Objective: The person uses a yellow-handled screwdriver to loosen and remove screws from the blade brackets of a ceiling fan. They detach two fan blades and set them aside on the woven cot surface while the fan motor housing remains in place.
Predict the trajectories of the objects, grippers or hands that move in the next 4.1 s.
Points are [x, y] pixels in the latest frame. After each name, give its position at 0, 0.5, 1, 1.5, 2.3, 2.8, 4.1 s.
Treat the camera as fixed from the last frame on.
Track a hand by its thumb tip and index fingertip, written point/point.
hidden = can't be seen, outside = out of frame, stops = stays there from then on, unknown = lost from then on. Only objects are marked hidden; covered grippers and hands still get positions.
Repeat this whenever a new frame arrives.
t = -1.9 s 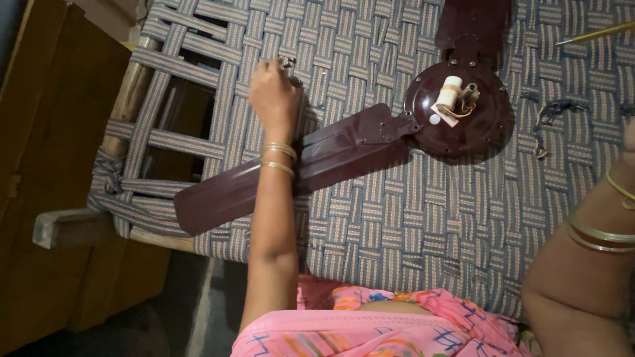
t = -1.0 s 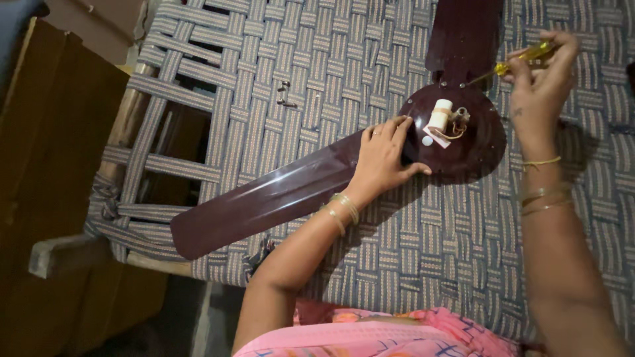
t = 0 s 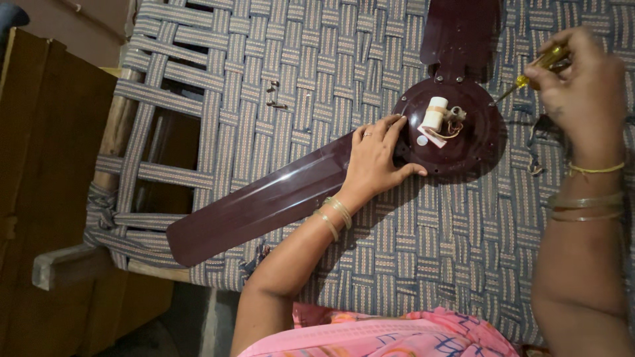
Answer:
yellow-handled screwdriver: [530, 74] [529, 74] [526, 81] [516, 84] [511, 98] [504, 98] [502, 101]
right hand: [531, 64]/[549, 51] [528, 64]/[545, 52] [525, 76]/[531, 71] [520, 83]/[520, 76] [529, 98]/[522, 90] [526, 92]/[538, 94] [518, 97]/[528, 90]

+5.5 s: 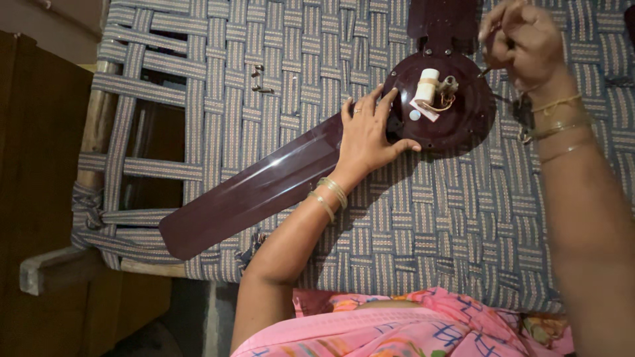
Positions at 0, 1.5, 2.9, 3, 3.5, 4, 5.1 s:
yellow-handled screwdriver: [498, 61] [509, 43] [514, 43] stops
right hand: [517, 4]/[499, 35] [530, 20]/[521, 18] [534, 17]/[535, 16] [533, 17]/[535, 13] [527, 12]/[532, 2] [531, 9]/[529, 2] [527, 6]/outside

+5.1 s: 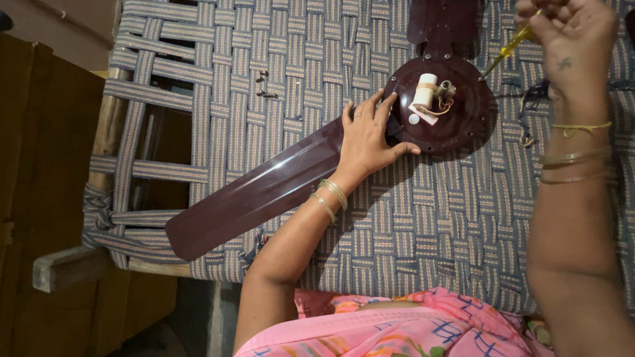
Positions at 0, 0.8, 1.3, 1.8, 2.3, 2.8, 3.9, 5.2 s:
yellow-handled screwdriver: [514, 43] [514, 43] [516, 43] [513, 45] [512, 44] [514, 42] [500, 88] [498, 87]
right hand: [527, 11]/[530, 1] [537, 19]/[534, 11] [537, 18]/[536, 11] [534, 16]/[533, 10] [528, 14]/[533, 3] [530, 6]/outside [480, 82]/[485, 83] [475, 82]/[486, 83]

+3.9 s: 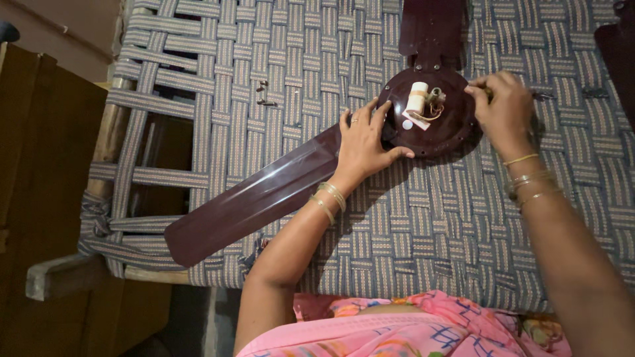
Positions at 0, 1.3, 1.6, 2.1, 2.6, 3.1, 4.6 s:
yellow-handled screwdriver: [491, 95] [489, 95] [533, 117] [533, 118] [535, 120] hidden [492, 107]
small metal screw: [468, 85] [467, 87] [468, 85] [468, 86] [468, 87] [474, 82] [242, 98]
left hand: [414, 157]/[385, 100] [415, 159]/[385, 102] [415, 158]/[385, 101] [415, 158]/[386, 102] [416, 158]/[386, 102] [416, 159]/[386, 102] [242, 101]/[238, 99]
right hand: [471, 90]/[476, 91] [467, 90]/[477, 91] [477, 88]/[475, 88] [483, 90]/[473, 89] [477, 88]/[473, 89] [486, 79]/[485, 84] [494, 86]/[502, 62]

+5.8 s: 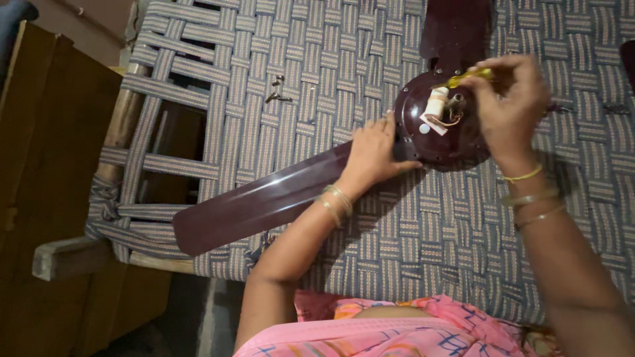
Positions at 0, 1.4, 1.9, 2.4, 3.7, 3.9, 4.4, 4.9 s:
yellow-handled screwdriver: [462, 79] hidden [572, 307] [584, 314] hidden hidden [543, 74] [454, 107]
maroon fan blade: [290, 191] hidden [596, 162] [561, 149] outside stops
maroon fan motor housing with blade: [446, 118] [446, 118] [446, 118] [446, 118] [449, 108] [452, 135] [457, 153] [462, 158]
right hand: [473, 72]/[486, 69] [588, 226]/[561, 218] [613, 303]/[598, 292] [623, 322]/[605, 307] [502, 97]/[492, 104] [505, 114]/[496, 126] [555, 58]/[569, 49] [459, 99]/[462, 93]

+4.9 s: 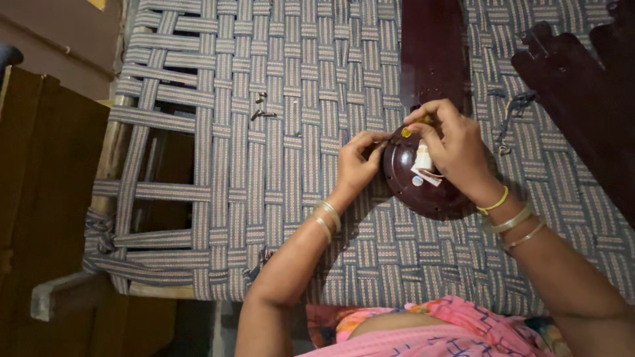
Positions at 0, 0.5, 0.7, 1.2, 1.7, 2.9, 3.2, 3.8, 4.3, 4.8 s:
yellow-handled screwdriver: [413, 129] [416, 128] [416, 128] [409, 129] [403, 120] [397, 125] [397, 124] [394, 129] [391, 133] [389, 125]
left hand: [381, 144]/[387, 136] [384, 143]/[389, 135] [383, 144]/[389, 135] [397, 142]/[398, 131] [396, 139]/[395, 131] [396, 140]/[390, 131] [399, 143]/[391, 134] [399, 145]/[390, 138] [393, 141]/[395, 135] [390, 135]/[393, 126]
right hand: [416, 121]/[419, 115] [422, 122]/[425, 116] [422, 122]/[429, 113] [411, 124]/[417, 114] [405, 112]/[411, 101] [397, 114]/[397, 107] [396, 110]/[394, 104] [395, 90]/[396, 128] [378, 117]/[399, 116] [387, 118]/[387, 112]

